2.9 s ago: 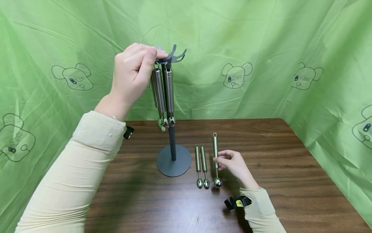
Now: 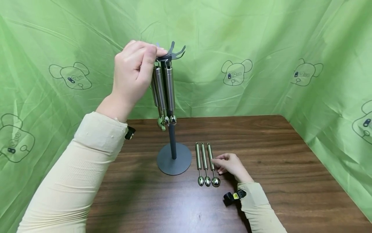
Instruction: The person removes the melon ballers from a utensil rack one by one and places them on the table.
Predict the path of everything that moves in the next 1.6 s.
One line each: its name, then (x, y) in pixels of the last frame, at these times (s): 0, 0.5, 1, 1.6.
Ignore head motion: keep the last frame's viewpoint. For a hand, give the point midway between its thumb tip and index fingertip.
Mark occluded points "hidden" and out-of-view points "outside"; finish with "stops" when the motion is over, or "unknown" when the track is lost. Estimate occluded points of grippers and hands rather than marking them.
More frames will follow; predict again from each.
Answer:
left hand: (159, 50) (161, 50) (162, 56) (166, 55)
right hand: (214, 161) (212, 152) (201, 135) (193, 117)

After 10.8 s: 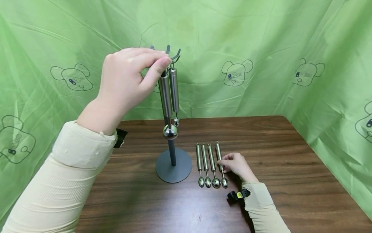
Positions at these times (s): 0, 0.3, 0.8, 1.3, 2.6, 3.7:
left hand: (167, 59) (166, 59) (166, 59) (168, 60) (158, 50) (153, 53)
right hand: (219, 164) (219, 164) (219, 164) (219, 162) (214, 141) (185, 106)

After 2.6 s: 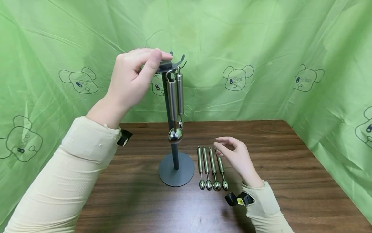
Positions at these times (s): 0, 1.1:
right hand: (215, 143) (187, 109)

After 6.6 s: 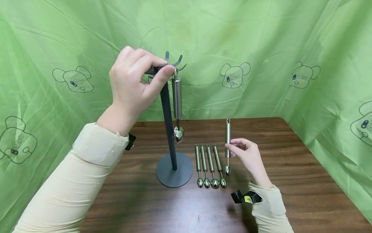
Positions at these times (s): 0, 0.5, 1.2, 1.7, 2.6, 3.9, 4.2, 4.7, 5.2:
steel melon baller with small scoop: (228, 146) (227, 148) (229, 150) (230, 151) (231, 153) (233, 158) (234, 159) (234, 161) (230, 162)
right hand: (228, 145) (228, 146) (229, 148) (230, 148) (232, 151) (234, 156) (234, 158) (233, 160) (229, 161)

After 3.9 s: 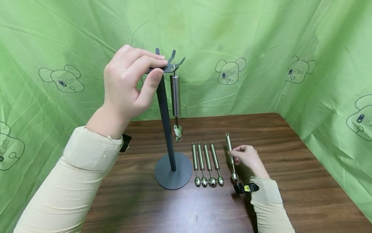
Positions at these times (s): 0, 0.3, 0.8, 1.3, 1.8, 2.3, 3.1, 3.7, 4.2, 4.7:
steel melon baller with small scoop: (231, 156) (231, 158) (231, 159) (227, 160) (225, 160) (224, 162) stops
left hand: (162, 64) (161, 64) (161, 64) (161, 64) (162, 65) (161, 64) (161, 65) (160, 63) (162, 63) (158, 57)
right hand: (231, 154) (231, 156) (231, 158) (227, 159) (225, 158) (224, 159) (223, 159) (223, 158) (223, 158) (223, 149)

